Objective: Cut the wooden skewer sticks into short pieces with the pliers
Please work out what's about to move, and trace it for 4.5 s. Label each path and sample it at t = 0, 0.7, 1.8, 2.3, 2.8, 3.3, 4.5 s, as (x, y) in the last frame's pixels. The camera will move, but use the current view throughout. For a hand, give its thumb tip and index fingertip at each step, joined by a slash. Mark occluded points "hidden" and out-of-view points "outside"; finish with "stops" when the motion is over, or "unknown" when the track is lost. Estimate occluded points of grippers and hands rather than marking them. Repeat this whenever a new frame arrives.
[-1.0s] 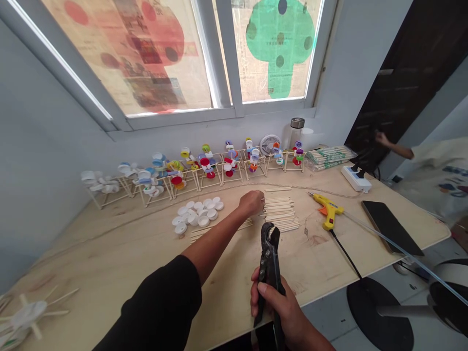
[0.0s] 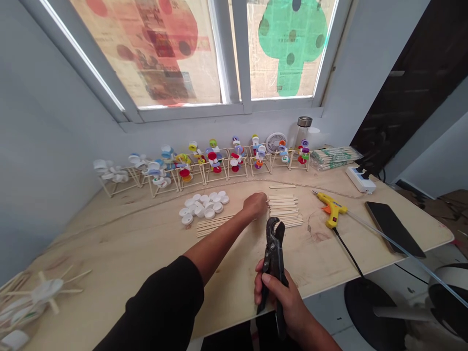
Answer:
black cutting pliers: (274, 257) (274, 256) (274, 261) (274, 262) (275, 264) (278, 267) (258, 285)
long wooden skewer: hidden hidden (234, 212) (218, 211) (203, 253) (192, 271) (204, 272)
left hand: (268, 208)/(265, 203) (259, 206)/(258, 202) (239, 214)/(242, 213) (222, 211)/(229, 211) (205, 257)/(211, 250) (200, 273)/(204, 269) (210, 282)/(217, 264)
right hand: (264, 275)/(259, 270) (264, 275)/(260, 271) (263, 278)/(258, 272) (263, 279)/(260, 273) (264, 281)/(260, 274) (266, 286)/(261, 278) (236, 309)/(241, 301)

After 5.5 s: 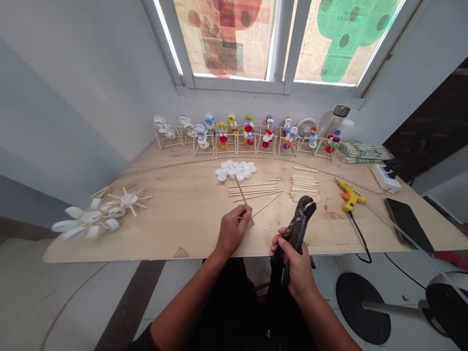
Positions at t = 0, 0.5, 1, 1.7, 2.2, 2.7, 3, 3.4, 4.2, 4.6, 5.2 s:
black cutting pliers: (298, 229) (299, 228) (299, 228) (294, 227) (278, 232) (274, 234) (274, 233) stops
long wooden skewer: (244, 200) (244, 191) (249, 196) (251, 192) (257, 203) (268, 212) stops
short wooden stick: hidden hidden hidden hidden (236, 234) (235, 232) (235, 230) (234, 229) (235, 227) stops
left hand: (252, 214)/(254, 214) (248, 204)/(249, 204) (251, 209)/(251, 212) (252, 212)/(250, 216) (245, 225)/(237, 235) (246, 226)/(240, 233) (245, 224)/(240, 232) (246, 224)/(240, 230) (242, 222)/(240, 225) (246, 221)/(242, 224) (248, 221)/(244, 224)
right hand: (280, 236)/(281, 232) (280, 236)/(281, 232) (281, 237)/(282, 232) (278, 239)/(278, 233) (271, 252)/(269, 242) (266, 254)/(265, 244) (266, 251)/(266, 245) (266, 250)/(266, 245) (265, 250)/(266, 248) (266, 249)/(270, 251) (266, 247)/(267, 248)

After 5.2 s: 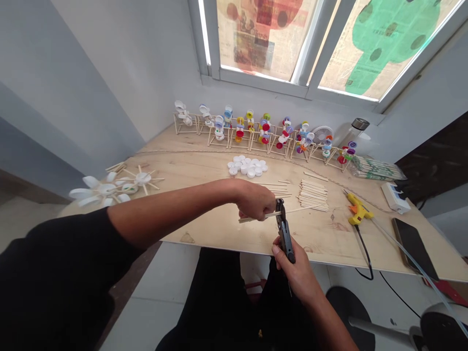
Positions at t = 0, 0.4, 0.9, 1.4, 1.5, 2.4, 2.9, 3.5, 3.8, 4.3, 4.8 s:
black cutting pliers: (285, 232) (286, 233) (286, 231) (286, 228) (285, 228) (287, 219) (282, 218) (282, 216) (283, 224) (283, 226) (280, 228)
long wooden skewer: (281, 213) (282, 213) (282, 211) (282, 208) (281, 209) (285, 203) (282, 201) (282, 200) (284, 206) stops
left hand: (261, 217)/(257, 220) (262, 216)/(259, 221) (261, 213)/(257, 221) (258, 209)/(255, 216) (257, 209)/(256, 214) (271, 207)/(274, 208) (272, 202)/(270, 207) (271, 203)/(273, 201) (272, 210)/(275, 207) (274, 211)/(277, 211) (269, 212)/(274, 214)
right hand: (274, 247)/(273, 248) (274, 248)/(273, 248) (275, 245)/(275, 248) (274, 241)/(277, 248) (274, 241)/(276, 247) (277, 229)/(279, 237) (274, 228)/(275, 235) (273, 229)/(275, 234) (275, 238)/(277, 236) (276, 241)/(277, 238) (275, 242)/(276, 239)

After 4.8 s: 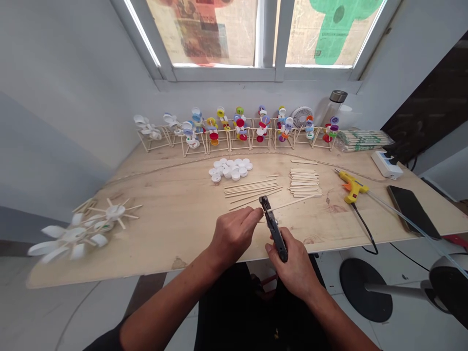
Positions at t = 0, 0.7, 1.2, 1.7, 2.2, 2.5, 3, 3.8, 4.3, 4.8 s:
black cutting pliers: (273, 229) (269, 226) (267, 221) (264, 214) (266, 209) (268, 215) (268, 222) (265, 218) (262, 216) (267, 224)
long wooden skewer: (271, 211) (266, 207) (263, 201) (261, 194) (260, 192) (264, 196) (264, 203) (262, 199) (259, 198) (263, 205)
left hand: (255, 218)/(262, 218) (252, 216)/(258, 215) (251, 207)/(252, 214) (248, 200)/(254, 201) (249, 201)/(253, 200) (250, 204)/(256, 199) (249, 212)/(255, 208) (248, 206)/(252, 205) (250, 203)/(252, 201) (251, 212)/(253, 213)
right hand: (270, 246)/(271, 243) (267, 242)/(269, 239) (265, 235)/(269, 236) (262, 228)/(267, 230) (262, 228)/(266, 229) (264, 234)/(266, 230) (265, 239)/(267, 236) (261, 231)/(267, 235) (261, 230)/(265, 234) (264, 240)/(268, 241)

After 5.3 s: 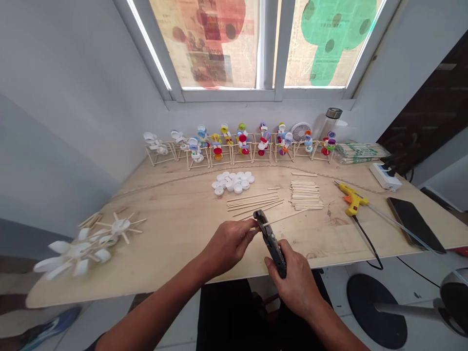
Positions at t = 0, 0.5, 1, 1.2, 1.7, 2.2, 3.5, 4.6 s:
black cutting pliers: (271, 243) (267, 236) (267, 235) (267, 235) (268, 235) (268, 232) (263, 237) (262, 236)
long wooden skewer: (268, 223) (264, 217) (263, 216) (263, 216) (265, 215) (265, 213) stops
left hand: (257, 231)/(258, 237) (250, 225)/(254, 228) (253, 223)/(257, 226) (254, 221)/(255, 230) (257, 221)/(257, 232) (258, 218)/(253, 231) (274, 193)/(270, 203) (283, 203)/(282, 213)
right hand: (270, 259)/(274, 260) (267, 252)/(271, 253) (266, 250)/(270, 252) (266, 250)/(269, 252) (266, 250)/(270, 252) (266, 247)/(271, 251) (264, 252)/(268, 252) (265, 254)/(270, 255)

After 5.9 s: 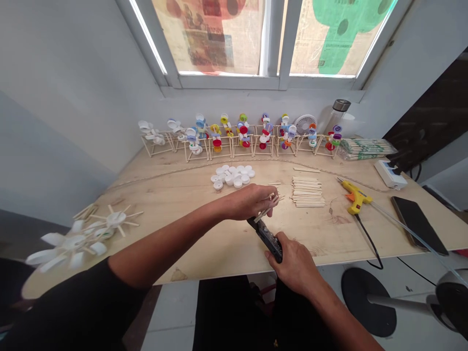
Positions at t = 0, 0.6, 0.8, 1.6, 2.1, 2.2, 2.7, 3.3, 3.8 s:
black cutting pliers: (266, 239) (270, 232) (274, 229) (277, 233) (276, 231) (268, 234) (271, 237) (271, 235) (293, 221)
long wooden skewer: (265, 211) (273, 206) (277, 203) (282, 206) (282, 204) (301, 182) hidden hidden hidden
short wooden stick: (272, 198) (282, 192) (286, 187) hidden hidden hidden hidden (256, 174) hidden
left hand: (276, 205)/(273, 209) (290, 196)/(284, 199) (293, 191)/(287, 196) (292, 199)/(291, 204) (293, 194)/(292, 200) (298, 187)/(297, 193) (312, 190)/(314, 192) (266, 180)/(262, 186) (251, 213)/(252, 214)
right hand: (270, 252)/(275, 249) (277, 248)/(282, 246) (280, 244)/(285, 242) (281, 243)/(286, 241) (280, 245)/(284, 241) (280, 248)/(283, 243) (281, 255)/(283, 247) (281, 251)/(285, 246) (288, 237)/(290, 237)

